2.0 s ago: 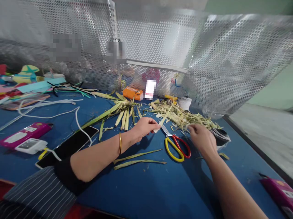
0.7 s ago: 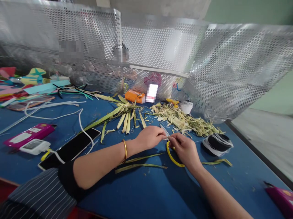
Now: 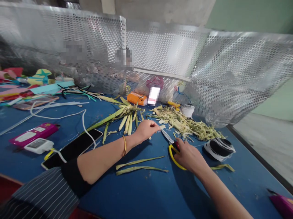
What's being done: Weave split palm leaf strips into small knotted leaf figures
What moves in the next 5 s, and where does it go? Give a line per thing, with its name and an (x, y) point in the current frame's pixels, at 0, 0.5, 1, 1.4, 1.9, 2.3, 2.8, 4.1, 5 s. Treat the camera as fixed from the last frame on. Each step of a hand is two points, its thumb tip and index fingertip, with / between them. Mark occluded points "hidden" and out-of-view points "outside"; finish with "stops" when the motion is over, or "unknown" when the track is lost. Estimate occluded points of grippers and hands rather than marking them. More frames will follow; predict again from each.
scissors with yellow and red handles: (174, 148) (176, 141) (173, 146) (173, 146) (174, 144) (192, 154) stops
pale tapered palm leaf strip: (160, 128) (154, 120) (156, 123) (156, 123) (155, 124) (163, 149) (140, 161) hidden hidden
broad pale palm leaf: (142, 117) (142, 117) (142, 117) (142, 117) (142, 117) (142, 117) (142, 117) (169, 140) (170, 140)
left hand: (160, 128)/(159, 132) (155, 120)/(154, 124) (158, 123)/(157, 128) (158, 124)/(157, 128) (161, 108)/(158, 114) (160, 132)/(154, 135) (128, 162)/(128, 165) (165, 144)/(164, 148) (166, 143)/(165, 146)
right hand: (179, 153)/(176, 141) (169, 145)/(170, 135) (165, 146)/(166, 139) (165, 144)/(166, 139) (177, 146)/(178, 141) (167, 147)/(162, 149) (155, 160)/(153, 164) (167, 142)/(168, 148) (166, 144)/(168, 148)

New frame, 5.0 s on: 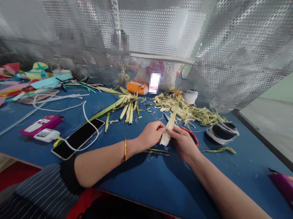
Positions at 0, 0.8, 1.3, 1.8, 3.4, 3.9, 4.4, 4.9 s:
scissors with yellow and red handles: (188, 134) (188, 134) (188, 134) (188, 134) (188, 134) (188, 134) (188, 134) (178, 129)
broad pale palm leaf: (170, 126) (170, 122) (175, 121) (225, 115) (162, 120) (172, 118) (174, 120) (161, 111)
left hand: (166, 129)/(165, 132) (165, 127)/(165, 130) (149, 115)/(150, 119) (132, 110)/(134, 113) (155, 111)/(153, 117) (138, 102)/(140, 92) (167, 120)/(165, 125) (160, 114)/(159, 118)
right hand: (166, 129)/(168, 134) (168, 127)/(169, 132) (182, 122)/(181, 125) (225, 111)/(229, 117) (171, 126)/(173, 129) (177, 122)/(178, 125) (179, 124)/(178, 124) (182, 134)/(179, 124)

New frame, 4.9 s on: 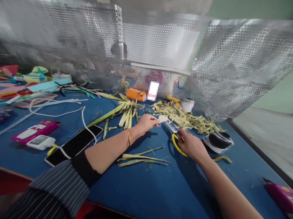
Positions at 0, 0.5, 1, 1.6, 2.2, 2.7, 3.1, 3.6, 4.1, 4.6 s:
scissors with yellow and red handles: (177, 138) (178, 138) (176, 139) (177, 139) (177, 140) (184, 144) stops
broad pale palm leaf: (162, 120) (155, 112) (160, 118) (158, 118) (159, 121) (163, 136) (161, 143) (158, 142) (158, 138) (178, 123)
bunch of narrow green palm leaf strips: (142, 159) (142, 159) (142, 159) (142, 159) (142, 159) (142, 159) (142, 159) (142, 159) (143, 159) (153, 110)
left hand: (160, 122)/(158, 125) (154, 114)/(154, 117) (160, 119)/(159, 123) (159, 119)/(158, 123) (165, 109)/(163, 113) (161, 134)/(159, 138) (159, 145)/(159, 145) (144, 146)/(142, 149) (129, 156)/(126, 159) (145, 117)/(144, 123)
right hand: (180, 142)/(177, 132) (169, 139)/(172, 130) (168, 137)/(169, 131) (169, 136)/(169, 132) (177, 132)/(176, 133) (167, 139)/(167, 146) (166, 143)/(163, 148) (166, 144)/(163, 146) (166, 142)/(164, 144) (181, 130)/(177, 131)

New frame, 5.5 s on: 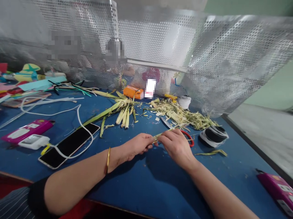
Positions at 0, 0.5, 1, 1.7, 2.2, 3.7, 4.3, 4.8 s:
bunch of narrow green palm leaf strips: (158, 137) (155, 123) (154, 123) (161, 129) (161, 131) (161, 129) (170, 133) (164, 138)
left hand: (160, 136)/(156, 146) (150, 127)/(145, 134) (147, 126)/(144, 134) (149, 130)/(146, 137) (150, 132)/(147, 138) (156, 133)/(156, 142) (152, 126)/(166, 142) (150, 129)/(166, 140)
right hand: (161, 139)/(158, 142) (180, 125)/(177, 127) (184, 125)/(180, 125) (186, 119)/(183, 119) (172, 128)/(172, 132) (164, 132)/(162, 132) (171, 128)/(170, 132) (163, 135)/(164, 138)

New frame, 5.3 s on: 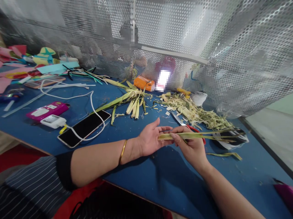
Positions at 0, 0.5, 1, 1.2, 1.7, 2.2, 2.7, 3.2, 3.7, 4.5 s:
bunch of narrow green palm leaf strips: (185, 136) (191, 130) (189, 130) (189, 130) (187, 131) (185, 129) stops
left hand: (159, 119)/(171, 128) (171, 127)/(177, 140) (175, 135)/(176, 138) (174, 134)/(176, 139) (173, 133)/(172, 137) (170, 132)/(169, 135) (171, 133)/(170, 136) (174, 138)/(173, 141) (177, 139)/(173, 144) (176, 142)/(173, 146)
right hand: (172, 133)/(171, 135) (185, 128)/(182, 131) (183, 128)/(182, 132) (183, 127)/(182, 131) (184, 126)/(182, 127) (180, 126)/(182, 134) (179, 126)/(182, 131) (179, 128)/(182, 132) (179, 127)/(181, 129) (178, 129)/(175, 127)

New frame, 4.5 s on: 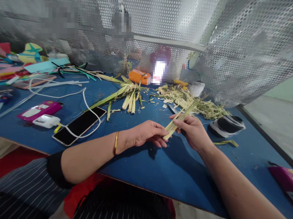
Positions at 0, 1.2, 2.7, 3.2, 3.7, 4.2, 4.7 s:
bunch of narrow green palm leaf strips: (179, 120) (178, 118) (173, 122) (149, 133) (135, 129) (135, 131) (134, 134)
left hand: (172, 133)/(170, 138) (171, 128)/(165, 136) (172, 123)/(172, 130) (171, 113)/(170, 120) (145, 107)/(146, 109) (146, 108)/(147, 110) (149, 110)/(150, 115)
right hand: (173, 121)/(171, 119) (172, 118)/(171, 122) (175, 119)/(175, 122) (197, 107)/(184, 110) (182, 119)/(179, 121) (203, 117)/(200, 120) (209, 104)/(207, 107)

